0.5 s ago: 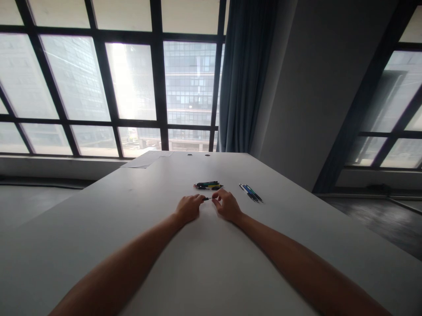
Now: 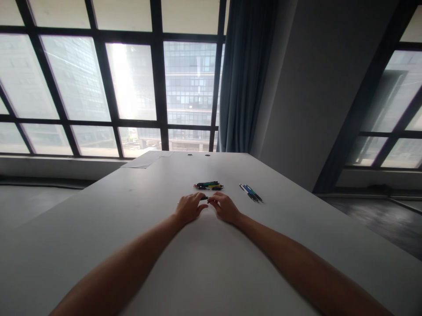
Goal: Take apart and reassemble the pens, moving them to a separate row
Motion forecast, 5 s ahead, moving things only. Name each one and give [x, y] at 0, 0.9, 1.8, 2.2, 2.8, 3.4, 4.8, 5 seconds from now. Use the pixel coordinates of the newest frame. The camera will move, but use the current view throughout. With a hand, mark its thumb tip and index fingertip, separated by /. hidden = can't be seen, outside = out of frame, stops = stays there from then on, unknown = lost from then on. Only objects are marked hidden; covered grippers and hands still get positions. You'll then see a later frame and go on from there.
white pen with black grip: [201, 199] [201, 202] [200, 203] [200, 202] [198, 201] [192, 204] stops
small pen tip cone: [210, 199] [210, 200] [231, 193] stops
right hand: [210, 201]/[208, 203] [210, 203]/[209, 203] [232, 194]/[232, 195] [233, 194]/[232, 196] [210, 202]/[207, 201] [214, 200]/[212, 200] stops

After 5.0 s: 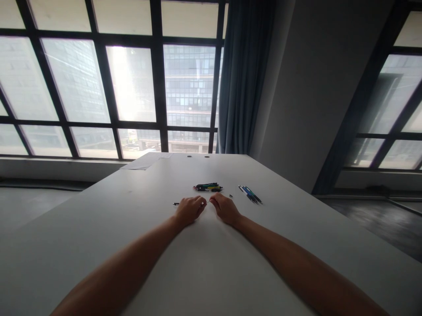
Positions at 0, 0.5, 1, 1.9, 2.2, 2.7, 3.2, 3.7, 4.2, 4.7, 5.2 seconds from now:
right hand: [211, 199]/[210, 202] [209, 204]/[209, 204] [212, 200]/[212, 202] [229, 196]/[229, 198] [228, 196]/[229, 198] [211, 201]/[210, 200] [218, 196]/[217, 197] [218, 198]/[217, 198] [215, 195]/[214, 193] [208, 204]/[204, 197] [212, 201]/[211, 201]

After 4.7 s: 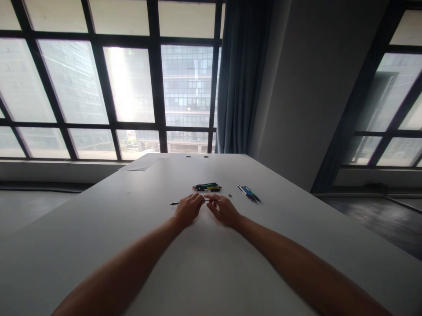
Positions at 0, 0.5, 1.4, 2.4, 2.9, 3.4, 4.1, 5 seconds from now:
white pen with black grip: [187, 203] [183, 203] [182, 203] [206, 196] [205, 198] [206, 197] [206, 201] [198, 204]
thin ink refill: [206, 200] [207, 200] [221, 199] hidden hidden hidden [222, 200] [220, 199]
left hand: [204, 201]/[203, 203] [202, 201]/[202, 203] [196, 204]/[202, 198] [201, 200]/[202, 197] [194, 196]/[197, 196] [197, 200]/[196, 189] [197, 202]/[196, 200] [200, 205]/[205, 204]
right hand: [208, 204]/[203, 197] [211, 201]/[211, 201] [225, 199]/[226, 201] [221, 195]/[219, 193] [217, 199]/[216, 197] [214, 203]/[217, 204] [231, 193]/[226, 191] [221, 199]/[222, 200]

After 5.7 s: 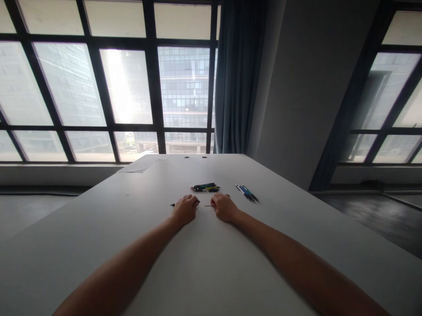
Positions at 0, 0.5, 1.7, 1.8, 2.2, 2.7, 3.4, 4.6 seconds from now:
thin ink refill: [210, 205] [210, 200] [204, 200] stops
right hand: [214, 204]/[213, 205] [215, 199]/[213, 201] [215, 194]/[213, 191] [223, 191]/[221, 191] [223, 196]/[224, 198] [213, 199]/[211, 201] [213, 200]/[211, 202] [228, 194]/[228, 194]

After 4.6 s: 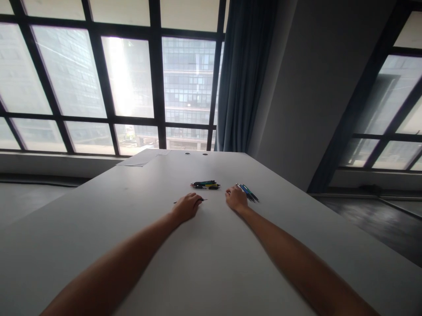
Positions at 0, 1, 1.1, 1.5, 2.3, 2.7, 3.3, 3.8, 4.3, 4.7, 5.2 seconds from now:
white pen with black grip: [189, 201] [190, 202] [190, 203] [191, 203] [191, 204] [191, 203] [191, 204] [191, 203] [193, 202] [197, 201] [211, 198]
small pen tip cone: hidden [206, 200] [207, 200] [206, 201] [205, 202] [206, 201] [206, 202] [205, 201] [214, 199] [221, 198] [229, 196]
right hand: [227, 193]/[227, 193] [207, 202]/[208, 202] [209, 201]/[208, 201] [209, 202]/[206, 202] [205, 202]/[207, 204] [207, 202]/[206, 202] [207, 202]/[207, 204] [205, 202]/[207, 203] [206, 200]/[208, 204] [208, 197]/[209, 202] [204, 201]/[204, 198]

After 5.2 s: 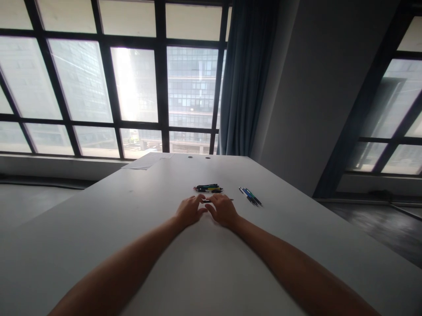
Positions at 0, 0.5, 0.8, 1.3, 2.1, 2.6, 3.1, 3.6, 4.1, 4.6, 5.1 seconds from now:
white pen with black grip: [214, 201] [224, 202] [224, 202] [224, 201] [224, 204] [227, 202] [221, 209] [217, 202] [216, 198] [258, 184] [254, 197]
left hand: [206, 208]/[205, 200] [206, 209]/[202, 205] [206, 209]/[202, 206] [205, 209]/[201, 207] [203, 207]/[202, 208] [203, 207]/[203, 208] [210, 209]/[210, 199] [214, 222]/[218, 212] [210, 210]/[217, 202] [205, 206]/[205, 208] [205, 207]/[204, 210]
right hand: [207, 204]/[207, 201] [209, 208]/[218, 210] [207, 209]/[218, 209] [211, 201]/[217, 207] [214, 200]/[213, 202] [217, 203]/[219, 205] [215, 198]/[215, 197] [214, 200]/[215, 189] [220, 194]/[218, 189] [257, 191]/[260, 190] [259, 194]/[260, 196]

